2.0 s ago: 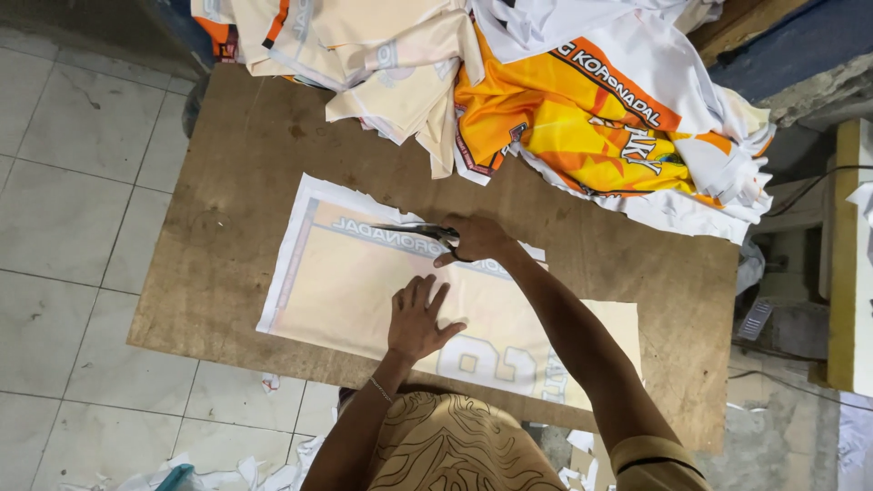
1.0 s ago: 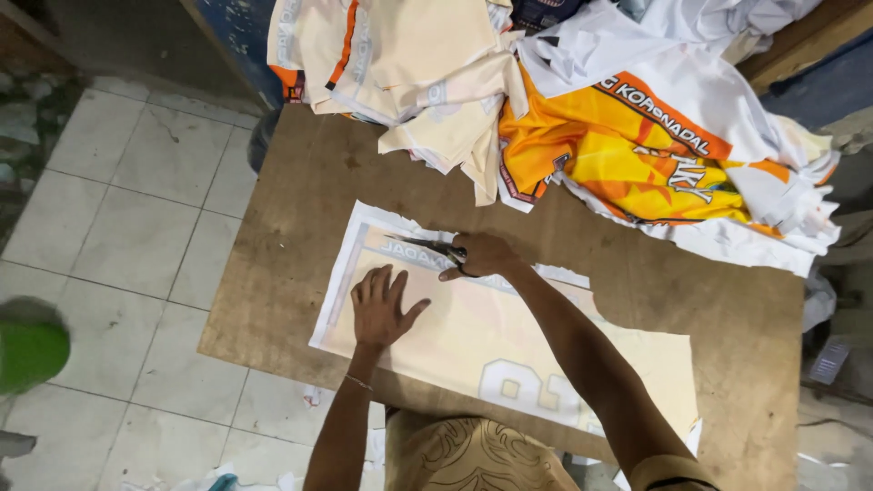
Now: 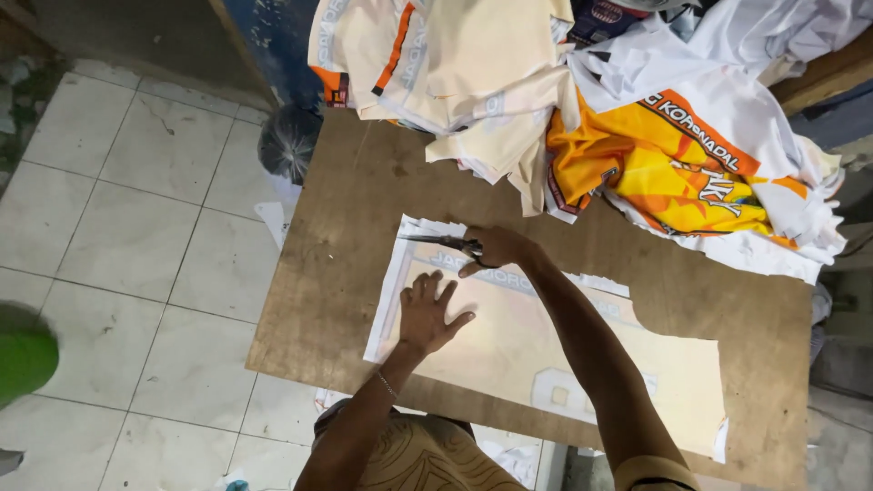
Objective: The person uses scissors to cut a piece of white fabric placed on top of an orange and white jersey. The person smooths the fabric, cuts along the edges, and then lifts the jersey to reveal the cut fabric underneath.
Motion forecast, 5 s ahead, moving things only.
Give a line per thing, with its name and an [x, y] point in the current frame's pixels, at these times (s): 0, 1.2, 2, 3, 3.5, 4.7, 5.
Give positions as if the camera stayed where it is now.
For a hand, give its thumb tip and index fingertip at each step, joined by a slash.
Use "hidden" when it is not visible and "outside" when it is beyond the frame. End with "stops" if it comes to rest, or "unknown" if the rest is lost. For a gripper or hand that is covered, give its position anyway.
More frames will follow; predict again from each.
black-handled scissors: [453, 244] [388, 441] [361, 400] [373, 365] [384, 337] [421, 296] [521, 337]
narrow white fabric strip: [386, 291] [386, 291] [386, 291] [385, 291] [385, 299] [351, 376] hidden
left hand: [472, 317]/[454, 287] [371, 345]/[362, 335] [364, 359]/[356, 339] [366, 361]/[352, 345] [363, 366]/[352, 351] [316, 441]/[331, 436] [410, 312]/[409, 302]
right hand: [457, 280]/[462, 243] [370, 470]/[380, 465] [337, 417]/[348, 420] [359, 367]/[366, 375] [366, 340]/[376, 352] [407, 296]/[412, 316] [502, 349]/[512, 351]

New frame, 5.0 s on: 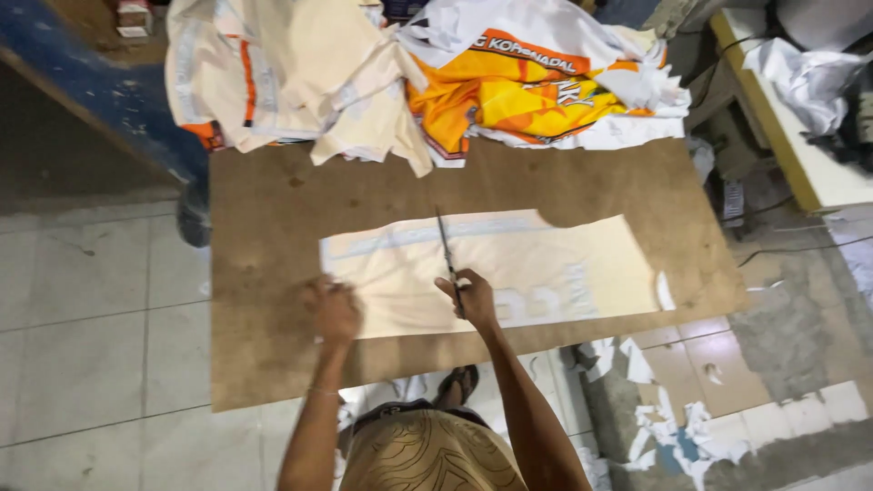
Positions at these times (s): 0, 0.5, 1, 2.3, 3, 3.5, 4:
black-handled scissors: [449, 266] [568, 254] [603, 233] [547, 233] [595, 225] [663, 213] [693, 196]
cream inside-out jersey panel: [488, 273] [527, 268] [443, 148] outside [298, 23] stops
orange and white printed jersey sheet: [532, 85] [532, 85] [532, 85] [532, 85] [532, 85] [590, 70] [577, 180]
left hand: [353, 293]/[351, 287] [489, 258]/[469, 235] [439, 109]/[445, 87] outside [476, 119]/[466, 114] [573, 19]/[572, 16] [469, 250]/[455, 266]
right hand: [435, 281]/[449, 282] [550, 281]/[552, 275] [579, 252]/[587, 258] [530, 262]/[541, 266] [571, 249]/[587, 258] [645, 244]/[655, 237] [662, 227]/[676, 216]

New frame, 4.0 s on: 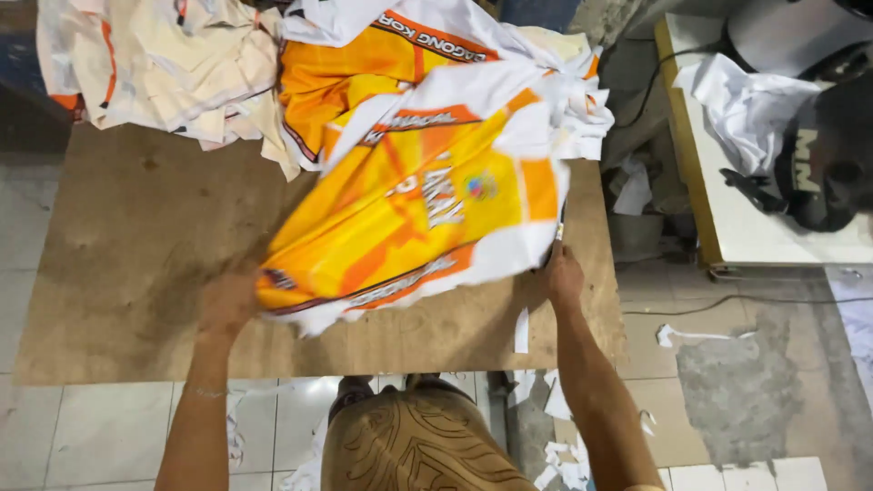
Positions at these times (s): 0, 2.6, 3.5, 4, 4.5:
orange and white printed jersey sheet: [416, 198] [378, 182] [348, 234] [356, 207] [353, 204]
left hand: [266, 263]/[263, 277] [306, 311]/[305, 321] [162, 352]/[145, 350] [206, 264]/[190, 253] [355, 297]/[349, 265]
right hand: [536, 260]/[556, 250] [564, 256]/[562, 249] [533, 351]/[560, 338] [540, 286]/[548, 272] [374, 297]/[376, 268]

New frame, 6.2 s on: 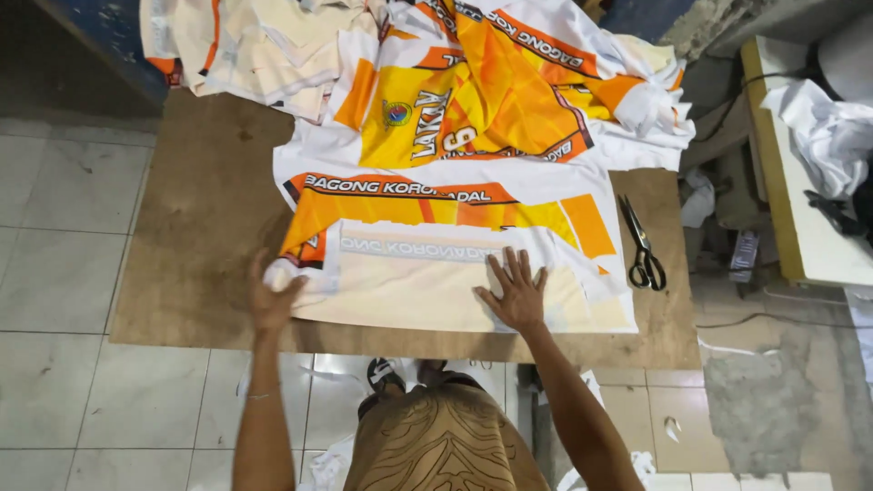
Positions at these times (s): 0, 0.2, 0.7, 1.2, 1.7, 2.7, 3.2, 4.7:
orange and white printed jersey sheet: [450, 184] [445, 197] [447, 217] [415, 219] [417, 208] [417, 210] [414, 203] [420, 195]
left hand: [305, 278]/[268, 254] [287, 302]/[253, 280] [335, 310]/[301, 274] [288, 305]/[268, 271] [340, 210]/[326, 187] [240, 342]/[194, 341] [208, 333]/[207, 327] [279, 216]/[274, 201]
right hand: [479, 288]/[490, 257] [483, 307]/[498, 272] [470, 314]/[487, 273] [530, 325]/[561, 294] [507, 216]/[517, 195] [535, 300]/[556, 277] [546, 292]/[565, 270] [567, 214]/[575, 209]

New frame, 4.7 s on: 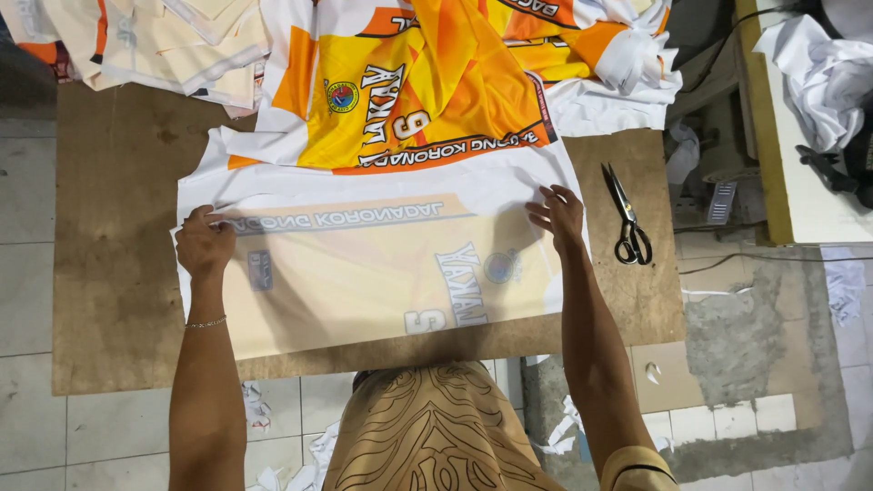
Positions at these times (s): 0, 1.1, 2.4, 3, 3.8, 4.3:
black-handled scissors: [628, 218] [628, 218] [628, 218] [621, 233] [621, 308] [563, 370]
left hand: [222, 227]/[213, 209] [294, 278]/[266, 244] [579, 322]/[565, 308] [583, 342]/[562, 315] [554, 338]/[547, 316] [497, 307]/[498, 294]
right hand: [545, 198]/[553, 188] [479, 286]/[499, 254] [614, 278]/[619, 265] [619, 262]/[632, 247] [631, 326]/[626, 312] [576, 401]/[569, 384]

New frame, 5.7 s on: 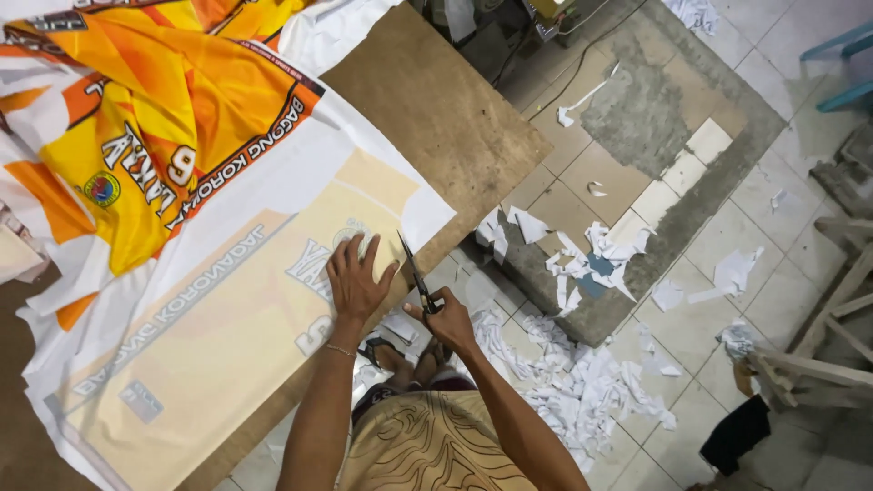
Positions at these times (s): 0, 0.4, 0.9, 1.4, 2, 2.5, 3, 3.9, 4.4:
black-handled scissors: [417, 277] [407, 267] [396, 253] [386, 239] [378, 235] [383, 221] [410, 232] [458, 183] [447, 177]
white fabric corner scrap: [427, 218] [427, 218] [427, 218] [427, 218] [427, 218] [427, 218] [442, 232] hidden hidden
left hand: [398, 264]/[377, 237] [397, 265]/[372, 235] [359, 252]/[360, 223] [353, 226]/[365, 222] [344, 223]/[357, 212] [341, 221]/[356, 209] [359, 220]/[369, 202] [413, 227]/[396, 220] [398, 219]/[384, 218]
right hand: [403, 304]/[428, 303] [388, 295]/[413, 299] [369, 271]/[394, 285] [353, 250]/[376, 275] [350, 232]/[367, 259] [359, 214]/[370, 243] [393, 220]/[396, 231] [475, 213]/[477, 198] [467, 198]/[464, 194]

